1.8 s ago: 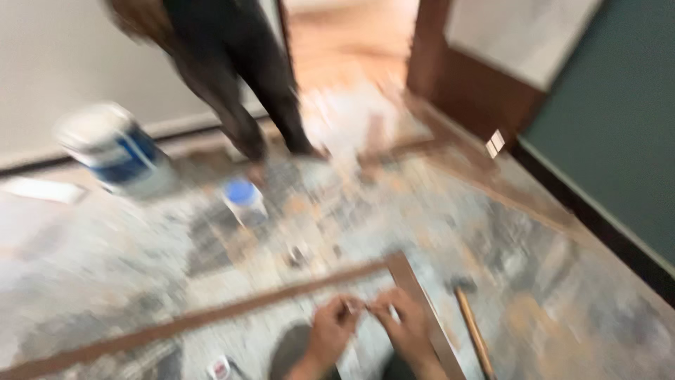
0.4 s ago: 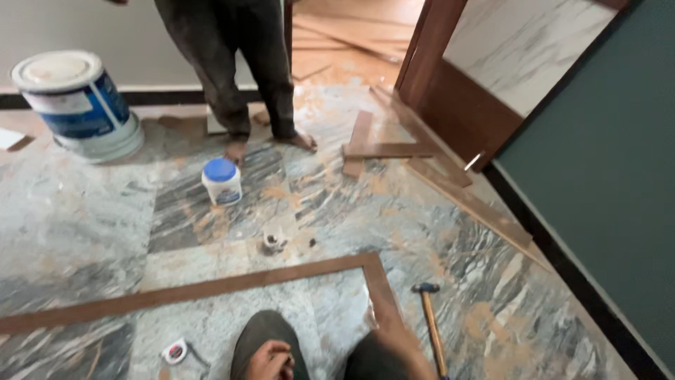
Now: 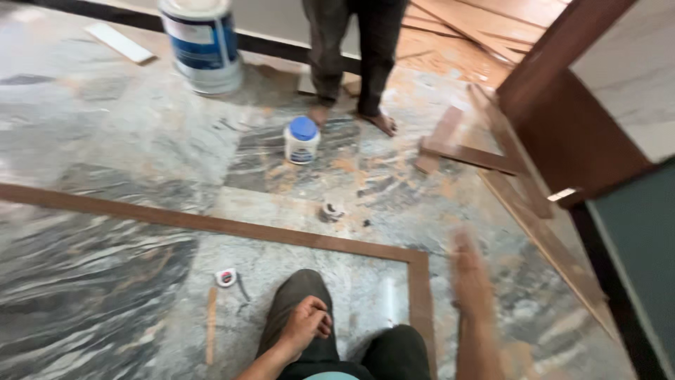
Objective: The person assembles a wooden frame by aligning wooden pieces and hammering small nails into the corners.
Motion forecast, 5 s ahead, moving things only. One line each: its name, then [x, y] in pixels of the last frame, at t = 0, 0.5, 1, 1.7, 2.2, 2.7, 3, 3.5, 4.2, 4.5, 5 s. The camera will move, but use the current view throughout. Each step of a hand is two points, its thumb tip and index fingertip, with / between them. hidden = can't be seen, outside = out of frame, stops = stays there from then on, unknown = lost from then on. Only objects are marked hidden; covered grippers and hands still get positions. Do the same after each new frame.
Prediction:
short brown wooden strip: [422, 317] [422, 317] [422, 317] [422, 317] [422, 317] [376, 342] [369, 355] [368, 355] [371, 352] [389, 324] [399, 334]
long brown wooden strip: [174, 218] [174, 218] [174, 218] [174, 218] [174, 218] [174, 218] [319, 232] [321, 234] [319, 235] [319, 236] [310, 230]
left hand: [321, 310]/[324, 308] [328, 318]/[336, 314] [345, 323]/[351, 317] [312, 313]/[318, 313] [286, 298]/[288, 304] [366, 275]/[362, 257] [376, 279]/[372, 259] [377, 280]/[370, 263] stops
right hand: [455, 258]/[454, 231] [356, 343]/[363, 330] [318, 321]/[327, 314] [623, 124]/[568, 140] [425, 242]/[431, 232] outside outside outside outside [370, 300]/[396, 292] [369, 286]/[390, 277]

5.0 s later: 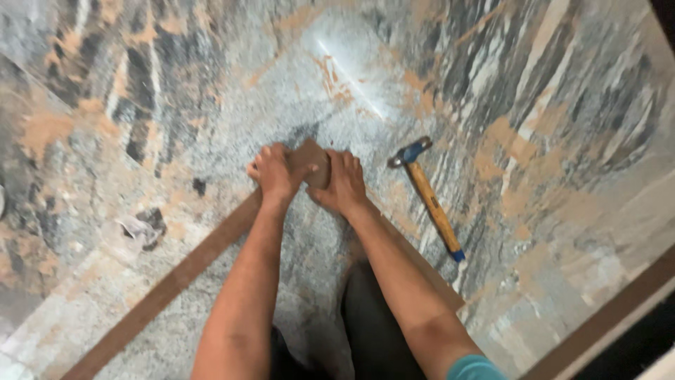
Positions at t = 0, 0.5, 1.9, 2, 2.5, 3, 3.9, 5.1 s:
right hand: [311, 191]/[329, 150] [310, 193]/[325, 151] [309, 199]/[327, 156] [309, 198]/[327, 155] [309, 200]/[327, 155] [310, 198]/[328, 155] [310, 198]/[325, 158] [325, 200]/[335, 174]

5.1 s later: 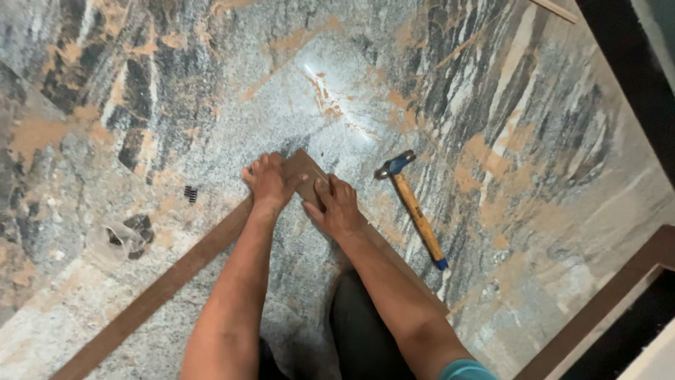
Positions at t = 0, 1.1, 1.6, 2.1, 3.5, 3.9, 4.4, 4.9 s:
ball-peen hammer with blue head and wooden handle: [415, 207] [415, 207] [415, 207] [415, 207] [415, 207] [408, 196] [392, 206] [348, 207]
small black corrugated nail: hidden hidden [284, 170] [295, 173] [310, 167] stops
left hand: [303, 175]/[280, 158] [282, 169]/[286, 154] [286, 175]/[277, 168] [291, 172]/[291, 167] [304, 168]/[312, 162] [305, 168]/[311, 163] [305, 168]/[312, 163] [302, 168]/[313, 169]
right hand: [307, 204]/[317, 177] [311, 204]/[321, 178] [311, 203]/[322, 177] [312, 204]/[321, 178] [308, 204]/[319, 176] [392, 205]/[411, 188] [397, 224]/[402, 208] [358, 220]/[360, 199]

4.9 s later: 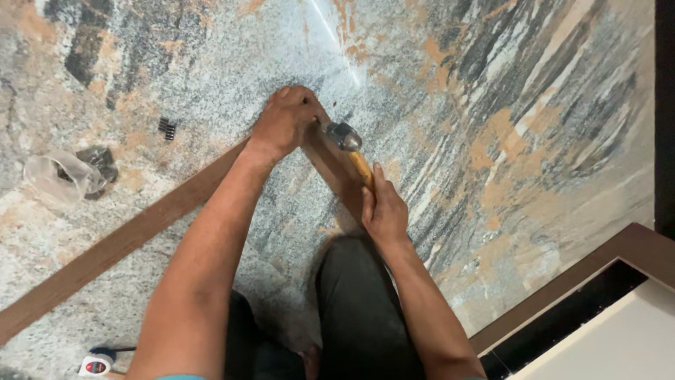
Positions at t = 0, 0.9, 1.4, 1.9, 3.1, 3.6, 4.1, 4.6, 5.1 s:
ball-peen hammer with blue head and wooden handle: [366, 176] [375, 178] [369, 176] [375, 160] [374, 141] [374, 140] [376, 165] [381, 131] [381, 133]
left hand: [309, 117]/[323, 121] [304, 133]/[291, 93] [302, 130]/[287, 101] stops
right hand: [367, 188]/[375, 165] [376, 198]/[386, 176] [369, 195]/[377, 172] [368, 165]/[381, 141] [371, 144]/[367, 123] [370, 144]/[367, 121] [370, 177]/[384, 149] [366, 139]/[377, 112] [319, 131]/[322, 113]

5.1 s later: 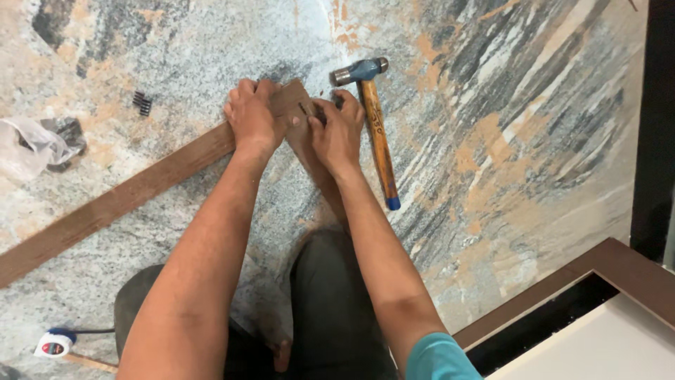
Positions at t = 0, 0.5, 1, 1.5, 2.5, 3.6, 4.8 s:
ball-peen hammer with blue head and wooden handle: [377, 130] [377, 130] [377, 130] [377, 130] [377, 130] [368, 123] [370, 153]
right hand: [312, 121]/[316, 101] [310, 122]/[315, 101] [310, 120]/[314, 99] [310, 120]/[314, 102] [311, 127]/[316, 106] [359, 124]/[373, 101] [365, 159]/[380, 131]

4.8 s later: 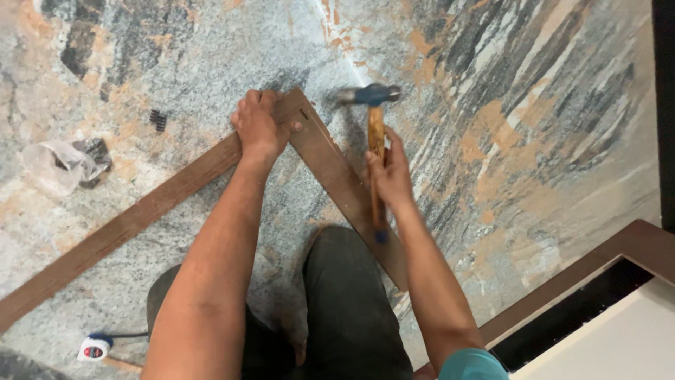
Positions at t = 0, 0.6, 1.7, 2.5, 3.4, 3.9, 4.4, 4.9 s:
ball-peen hammer with blue head and wooden handle: [377, 153] [358, 148] [371, 163] [398, 165] [391, 183] [349, 149] [347, 142] [364, 154]
right hand: [373, 158]/[385, 131] [355, 168]/[361, 142] [355, 172]/[358, 153] [375, 176]/[376, 164] [359, 180]/[362, 162] [350, 173]/[345, 147] [345, 167]/[342, 139] [358, 172]/[362, 147]

